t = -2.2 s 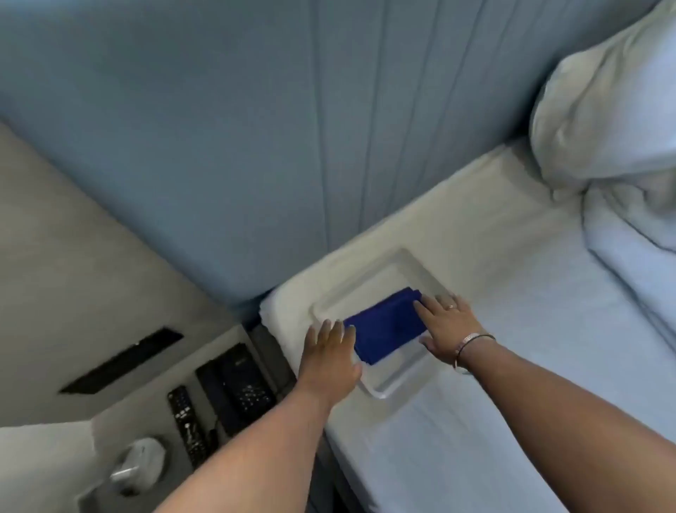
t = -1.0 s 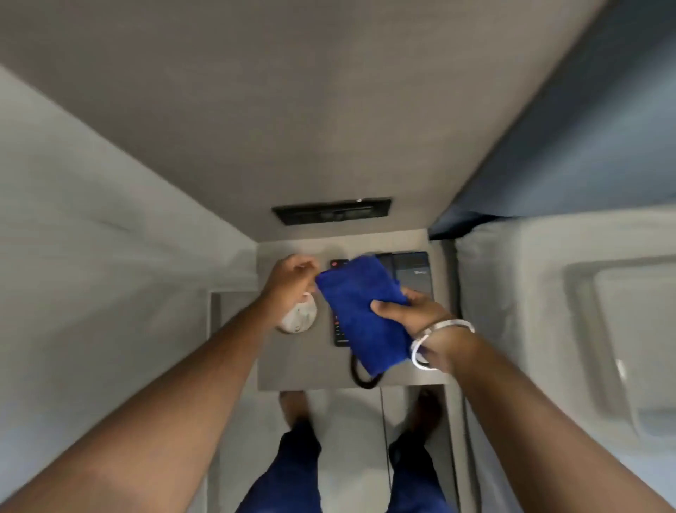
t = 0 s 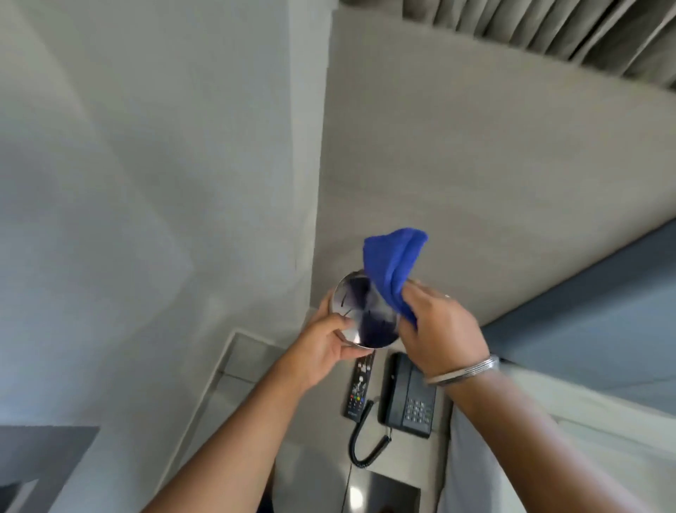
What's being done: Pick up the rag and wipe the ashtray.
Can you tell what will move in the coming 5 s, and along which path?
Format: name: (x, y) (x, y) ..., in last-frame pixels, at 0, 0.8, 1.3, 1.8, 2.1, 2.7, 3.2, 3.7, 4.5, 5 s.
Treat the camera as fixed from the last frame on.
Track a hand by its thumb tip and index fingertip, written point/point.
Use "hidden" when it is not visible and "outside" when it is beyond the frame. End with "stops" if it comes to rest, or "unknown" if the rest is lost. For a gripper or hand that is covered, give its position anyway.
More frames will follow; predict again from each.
blue cloth rag: (393, 267) (394, 200) (481, 177) hidden outside (521, 176) (563, 152) outside (460, 293) (612, 218)
round steel ashtray: (365, 310) (383, 222) (470, 166) (535, 104) (484, 47) (481, 133) (426, 140) (297, 155) (445, 230) (363, 169)
left hand: (355, 322)/(357, 288) (358, 179)/(430, 175) (400, 103)/(518, 117) (448, 27)/(611, 67) outside (425, 119)/(529, 137) (434, 116)/outside (205, 104)/(336, 94) (405, 195)/(479, 207) (286, 111)/(402, 114)
right hand: (406, 321)/(400, 305) (338, 395)/(393, 235) (344, 480)/(384, 197) unknown

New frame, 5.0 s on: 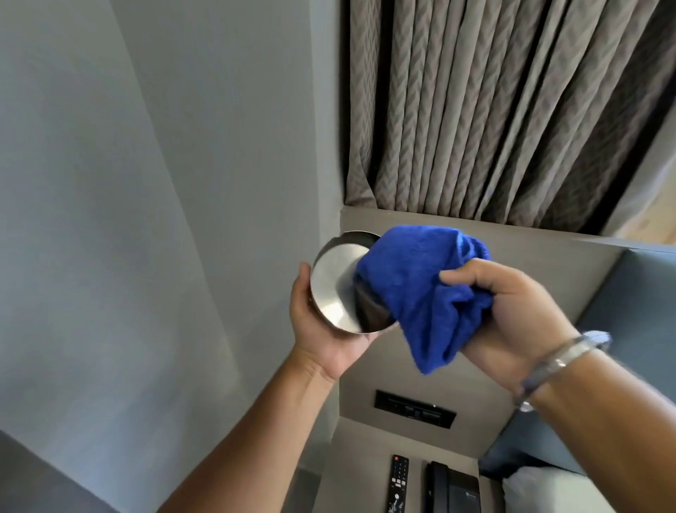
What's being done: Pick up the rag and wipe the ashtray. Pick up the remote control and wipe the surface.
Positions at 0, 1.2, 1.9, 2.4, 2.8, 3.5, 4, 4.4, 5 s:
blue cloth rag: (426, 290) (413, 275) (455, 311) (384, 335) (416, 403) (457, 363) (434, 512) outside outside
round steel ashtray: (355, 282) (382, 305) (365, 332) (384, 351) (403, 348) (354, 361) (349, 485) (355, 497) (358, 494)
left hand: (320, 263)/(370, 258) (348, 277)/(395, 276) (334, 303)/(381, 307) (355, 318)/(401, 325) (383, 333)/(421, 341) (337, 343)/(354, 346) (336, 467)/(338, 472) (339, 478)/(341, 486) (350, 476)/(339, 474)
right hand: (437, 280)/(421, 254) (427, 318)/(396, 301) (491, 303)/(460, 292) (400, 383)/(377, 332) (408, 375)/(394, 385) (471, 361)/(451, 334) (444, 511)/(431, 483) outside/(434, 496) outside/(440, 498)

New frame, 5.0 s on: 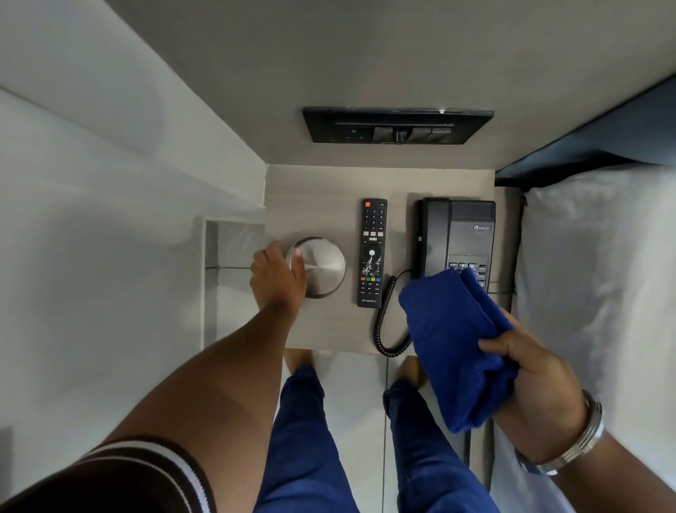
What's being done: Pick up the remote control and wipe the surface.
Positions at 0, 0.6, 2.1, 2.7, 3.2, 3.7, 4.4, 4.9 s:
blue cloth rag: (458, 343) (528, 380) hidden hidden hidden hidden hidden hidden
left hand: (299, 251)/(284, 249) (390, 231)/(379, 227) unknown
right hand: (479, 348)/(449, 300) (555, 391)/(522, 331) unknown

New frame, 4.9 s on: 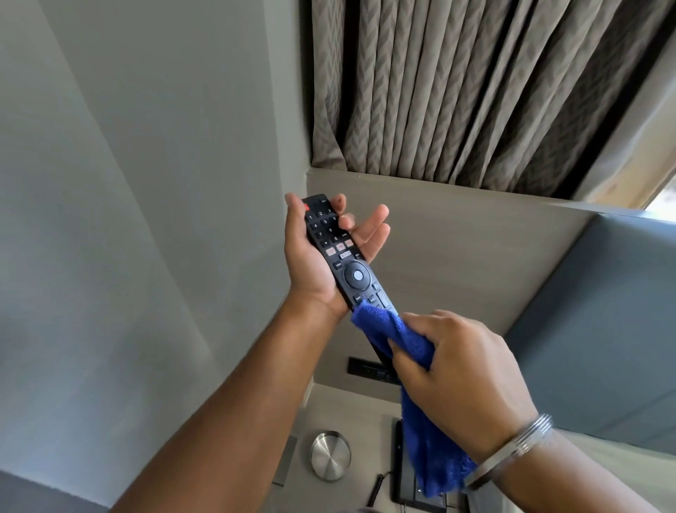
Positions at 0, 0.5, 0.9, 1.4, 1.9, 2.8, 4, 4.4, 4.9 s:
blue cloth rag: (415, 386) (387, 334) (442, 353) (403, 346) (448, 380) (436, 328) (406, 336) (429, 377) (388, 376)
black remote control: (362, 286) (373, 299) (358, 303) (372, 308) (370, 301) (362, 315) (371, 312) (378, 320) (372, 310)
left hand: (303, 192)/(357, 205) (338, 190)/(388, 215) (339, 196)/(391, 219) (345, 195)/(398, 219) (337, 194)/(397, 213) (333, 202)/(391, 220) (346, 202)/(395, 224) (352, 213)/(402, 231) (340, 206)/(390, 226)
right hand: (399, 347)/(402, 347) (421, 349)/(398, 332) (465, 388)/(440, 357) (424, 359)/(391, 327) (429, 366)/(391, 323) (450, 329)/(424, 312) (434, 361)/(401, 313) (470, 389)/(421, 356) (402, 388)/(380, 363)

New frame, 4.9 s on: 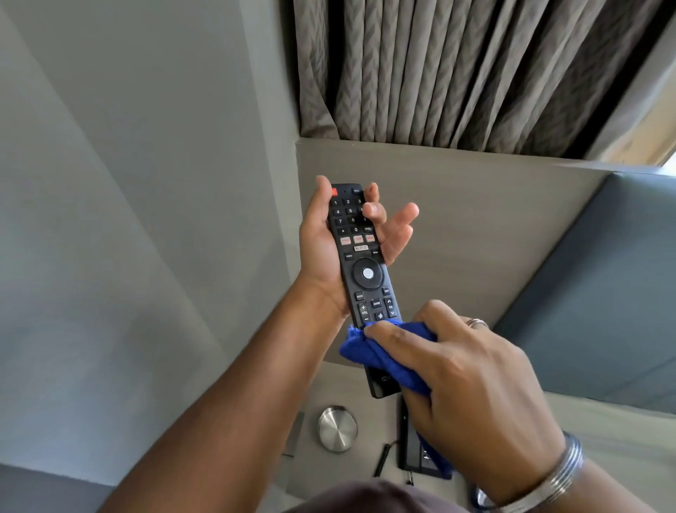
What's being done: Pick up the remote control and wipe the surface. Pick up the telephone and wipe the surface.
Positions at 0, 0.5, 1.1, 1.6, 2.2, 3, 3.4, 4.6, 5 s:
blue cloth rag: (389, 358) (389, 372) (421, 359) (448, 292) (424, 395) (404, 417) (408, 419) (440, 427) (437, 428)
black remote control: (370, 288) (368, 290) (355, 284) (391, 328) (368, 306) (370, 303) (385, 344) (390, 397) (390, 397)
left hand: (330, 176)/(386, 196) (331, 176)/(386, 196) (321, 180)/(372, 194) (368, 207)/(432, 232) (334, 193)/(394, 206) (341, 212)/(385, 226) (367, 279)/(398, 291) (400, 377)/(393, 377) (422, 382)/(420, 389)
right hand: (404, 370)/(380, 345) (416, 379)/(389, 352) (437, 378)/(413, 335) (444, 255)/(428, 200) (428, 402)/(380, 344) (416, 457)/(389, 398) (419, 453)/(401, 400) (436, 419)/(443, 400) (428, 420)/(432, 401)

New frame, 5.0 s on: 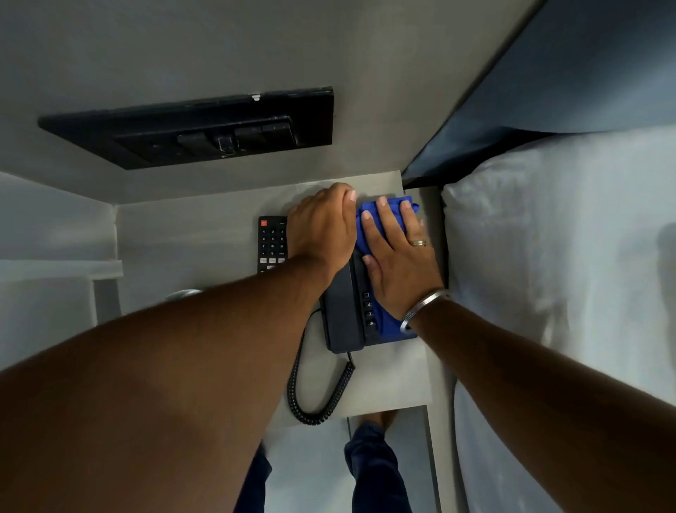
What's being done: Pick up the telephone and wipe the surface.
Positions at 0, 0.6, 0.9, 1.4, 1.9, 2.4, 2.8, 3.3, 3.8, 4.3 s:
blue cloth rag: (387, 264) (401, 344) (385, 319) (434, 335) (379, 328) (414, 330) (368, 323) (391, 341) (417, 338) (392, 312)
left hand: (344, 188)/(346, 199) (346, 191)/(342, 215) (348, 191)/(343, 217) (350, 194)/(343, 219) (349, 195)/(344, 220) (349, 194)/(344, 221) (350, 194)/(344, 221) (350, 194)/(345, 221) (354, 197)/(342, 229) (353, 193)/(343, 230)
right hand: (368, 256)/(372, 215) (407, 402)/(397, 335) (396, 352)/(389, 309) (448, 331)/(439, 299) (389, 347)/(379, 314) (441, 323)/(435, 300) (377, 333)/(375, 311) (393, 355)/(395, 333) (428, 344)/(433, 313) (398, 330)/(403, 297)

